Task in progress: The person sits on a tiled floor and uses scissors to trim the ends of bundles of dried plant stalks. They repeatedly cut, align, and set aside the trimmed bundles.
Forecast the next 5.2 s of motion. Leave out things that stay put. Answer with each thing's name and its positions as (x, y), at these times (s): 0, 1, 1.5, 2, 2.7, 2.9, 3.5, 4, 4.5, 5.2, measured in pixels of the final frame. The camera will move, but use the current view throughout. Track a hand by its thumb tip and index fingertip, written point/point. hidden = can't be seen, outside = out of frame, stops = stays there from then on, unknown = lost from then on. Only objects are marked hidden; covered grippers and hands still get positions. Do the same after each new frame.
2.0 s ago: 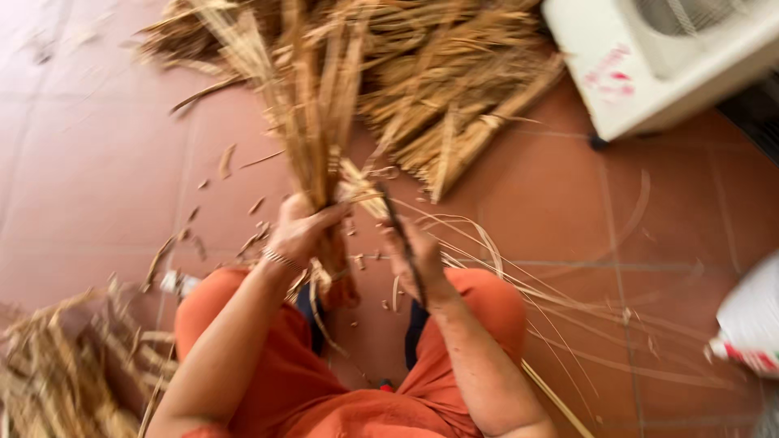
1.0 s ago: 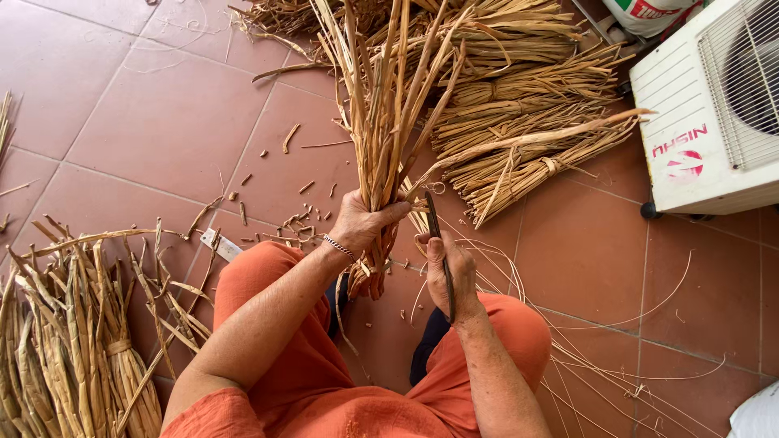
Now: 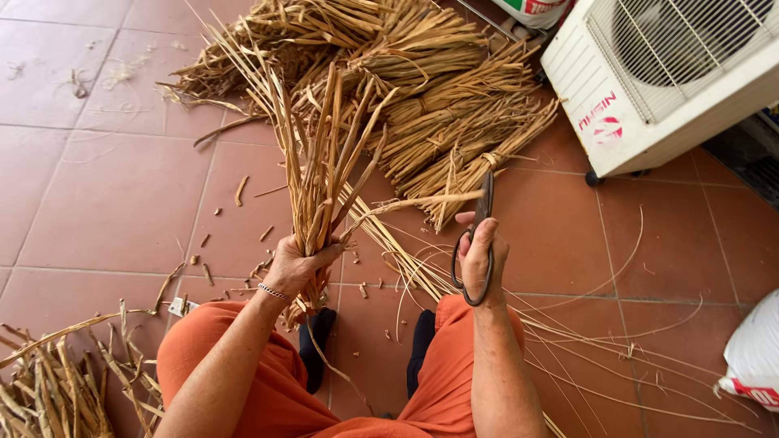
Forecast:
black metal scissors: (482, 225) (410, 234) (414, 234) (401, 241) (449, 226) (450, 224) (468, 214) (474, 216) (481, 216) (469, 230)
bundle of dried stalks: (313, 213) (335, 224) (338, 222) (340, 226) (338, 230) (337, 231) (334, 238) (336, 237) (335, 245) (311, 253)
left hand: (338, 249)/(338, 239) (351, 243)/(356, 231) (356, 238)/(356, 227) (358, 239)/(357, 232) (351, 247)/(352, 231) (351, 248)/(353, 233) (344, 256)/(349, 244) (349, 252)/(353, 239) (351, 260)/(350, 247) (335, 268)/(330, 255)
right hand: (494, 219)/(461, 218) (392, 233)/(399, 213) (402, 234)/(402, 225) (389, 243)/(392, 230) (438, 213)/(430, 211) (446, 216)/(432, 223) (475, 203)/(448, 216) (469, 219)/(456, 197) (481, 216)/(461, 218) (453, 227)/(450, 207)

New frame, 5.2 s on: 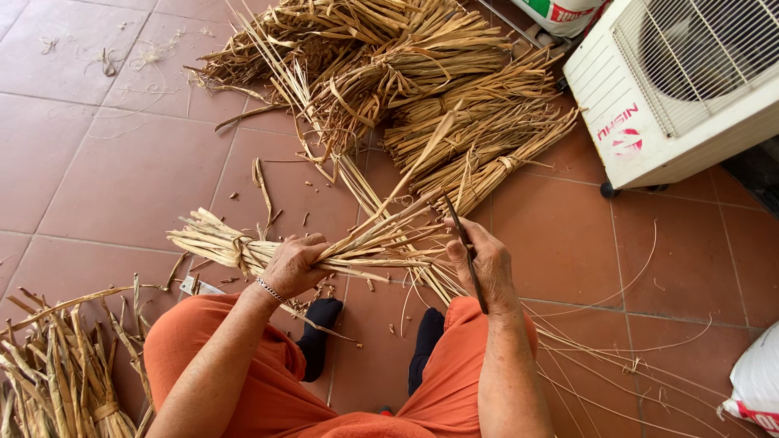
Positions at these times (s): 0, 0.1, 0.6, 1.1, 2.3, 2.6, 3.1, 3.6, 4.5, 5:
black metal scissors: (466, 246) (462, 248) (466, 238) (491, 236) (389, 228) (324, 242) (339, 199) (359, 198) (357, 201) (365, 197)
bundle of dried stalks: (314, 254) (313, 255) (311, 259) (286, 260) (187, 197) (213, 192) (295, 161) (315, 167) (319, 175) (328, 175)
thin dried binding strip: (241, 252) (242, 252) (241, 252) (228, 243) (279, 223) (295, 233) (314, 182) (338, 189) (291, 178) (342, 191)
left hand: (336, 271)/(332, 257) (335, 272)/(337, 256) (339, 275)/(344, 258) (331, 282)/(343, 264) (140, 150)/(157, 144) (155, 146)/(177, 154) (290, 197)/(278, 189) (319, 195)/(308, 194) (199, 155)/(206, 158) (326, 199)/(317, 198)
right hand: (449, 242)/(450, 220) (446, 240)/(449, 220) (461, 233)/(448, 228) (489, 224)/(480, 211) (355, 233)/(365, 204) (302, 269)/(311, 228) (318, 211)/(317, 193) (332, 219)/(340, 190) (332, 223)/(340, 196) (333, 221)/(338, 199)

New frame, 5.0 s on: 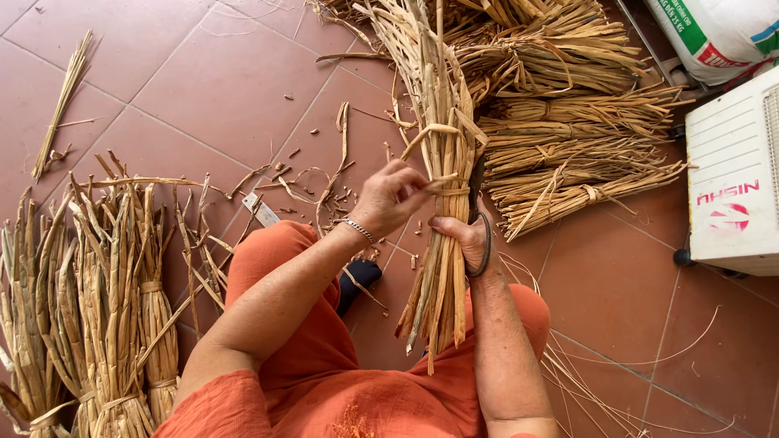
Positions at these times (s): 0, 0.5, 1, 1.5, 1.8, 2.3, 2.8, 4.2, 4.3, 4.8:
black metal scissors: (476, 207) (490, 206) (476, 212) (497, 207) (544, 233) (554, 234) (587, 249) (545, 238) (540, 240) (501, 255)
bundle of dried stalks: (447, 170) (464, 166) (447, 163) (469, 170) (535, 172) (544, 207) (575, 217) (550, 170) (548, 163) (478, 206)
thin dried binding strip: (446, 187) (433, 182) (426, 207) (355, 155) (217, 127) (234, 228) (254, 250) (254, 250) (254, 250) hidden
long bent dried stalk: (321, 204) (321, 204) (321, 204) (321, 204) (321, 204) (321, 204) (321, 204) (89, 248) (104, 259) (437, 183)
left hand: (432, 193)/(423, 188) (387, 178)/(385, 166) (432, 201)/(437, 194) (295, 105)/(297, 113) (185, 135)/(187, 134) (222, 248)/(212, 237) (325, 221)/(327, 209) (163, 195)/(180, 195) (168, 182)/(188, 182) (469, 77)/(474, 100)
right hand: (437, 221)/(444, 197) (452, 225)/(446, 208) (437, 227)/(453, 198) (459, 218)/(464, 201) (510, 215)/(510, 204) (537, 208)/(532, 205) (564, 225)/(556, 227) (521, 202)/(517, 190) (512, 207)/(510, 194) (465, 243)/(450, 223)

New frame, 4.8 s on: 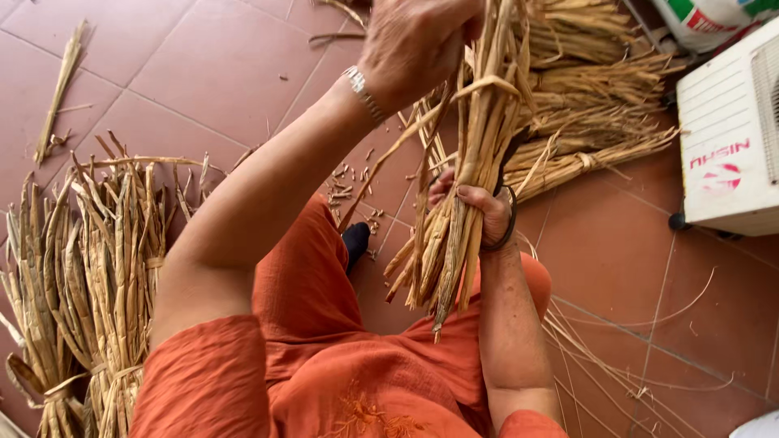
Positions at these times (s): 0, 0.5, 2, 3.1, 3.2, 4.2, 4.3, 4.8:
black metal scissors: (502, 201) (495, 196) (460, 232) (422, 244) (423, 232) (565, 204) (568, 206) (518, 203)
bundle of dried stalks: (477, 152) (480, 166) (447, 170) (383, 127) (382, 122) (390, 155) (385, 154) (403, 167)
long bent dried stalk: (436, 122) (518, 83) hidden hidden hidden hidden hidden hidden
left hand: (465, 5)/(470, 30) (516, 20)/(524, 33) (457, 177)/(451, 143) (392, 98)/(402, 107) (390, 99)/(399, 111) (391, 182)/(396, 183) (391, 181)/(394, 183) (399, 194)/(406, 189)
right hand: (465, 190)/(450, 173) (453, 196)/(448, 177) (422, 234)/(447, 202) (404, 232)/(408, 209) (413, 224)/(411, 205) (579, 195)/(549, 182) (590, 198)/(550, 187) (519, 192)/(505, 180)

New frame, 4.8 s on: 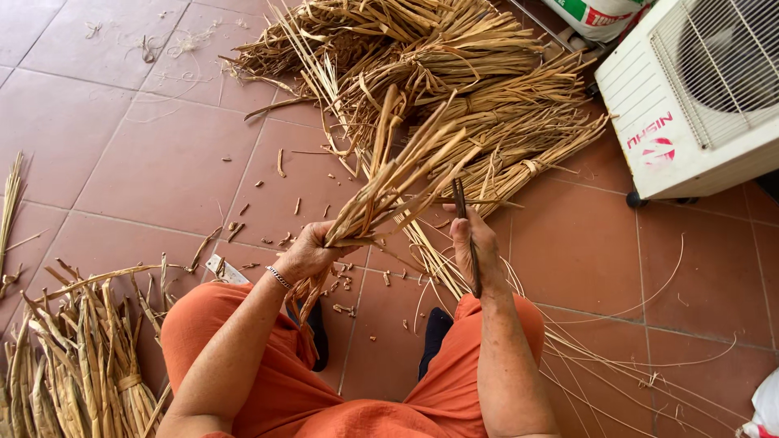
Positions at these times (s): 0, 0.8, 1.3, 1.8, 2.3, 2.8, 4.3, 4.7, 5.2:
black metal scissors: (465, 229) (475, 228) (468, 234) (490, 228) (480, 248) (508, 230) (425, 250) (420, 249) (448, 254)
bundle of dried stalks: (353, 219) (357, 231) (341, 241) (347, 241) (353, 247) (352, 242) (352, 214) (355, 223) (355, 225)
left hand: (356, 245)/(361, 239) (355, 254)/(363, 241) (342, 274)/(351, 261) (341, 278)/(349, 269) (349, 281)/(358, 270) (353, 269)/(360, 261) (368, 239)/(371, 226) (370, 239)/(376, 241) (373, 230)/(360, 233)
right hand: (460, 221)/(449, 209) (477, 224)/(456, 212) (471, 224)/(446, 223) (501, 222)/(470, 221) (462, 233)/(464, 213) (516, 229)/(485, 214) (409, 246)/(424, 238) (405, 245)/(422, 235) (433, 240)/(438, 217)

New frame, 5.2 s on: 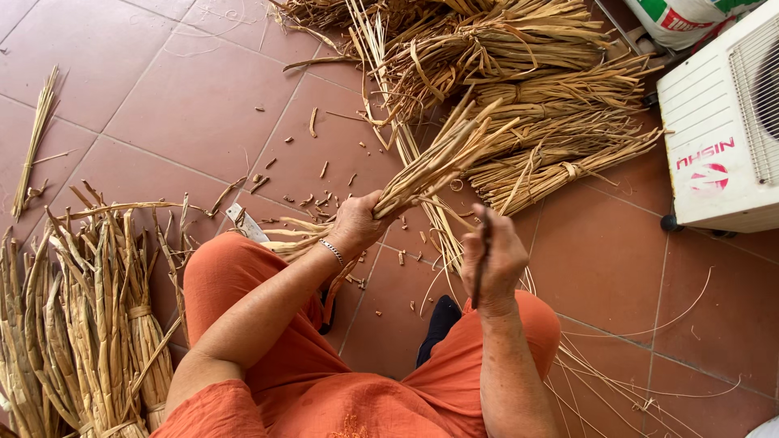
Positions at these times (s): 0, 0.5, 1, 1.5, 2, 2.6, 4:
black metal scissors: (482, 249) (459, 233) (458, 233) (453, 233) (439, 240) (455, 233) (484, 226)
bundle of dried stalks: (383, 201) (365, 202) (360, 199) (349, 190) (348, 193) stops
left hand: (401, 209)/(387, 209) (392, 200)/(376, 195) (387, 194)/(376, 188) (374, 183)/(367, 175) (377, 188)/(374, 179) stops
right hand: (470, 232)/(477, 208) (440, 228)/(461, 204) (439, 228)/(462, 205) (435, 234)/(455, 216) (425, 239)/(442, 215) (448, 221)/(436, 227) (475, 217)/(467, 212)

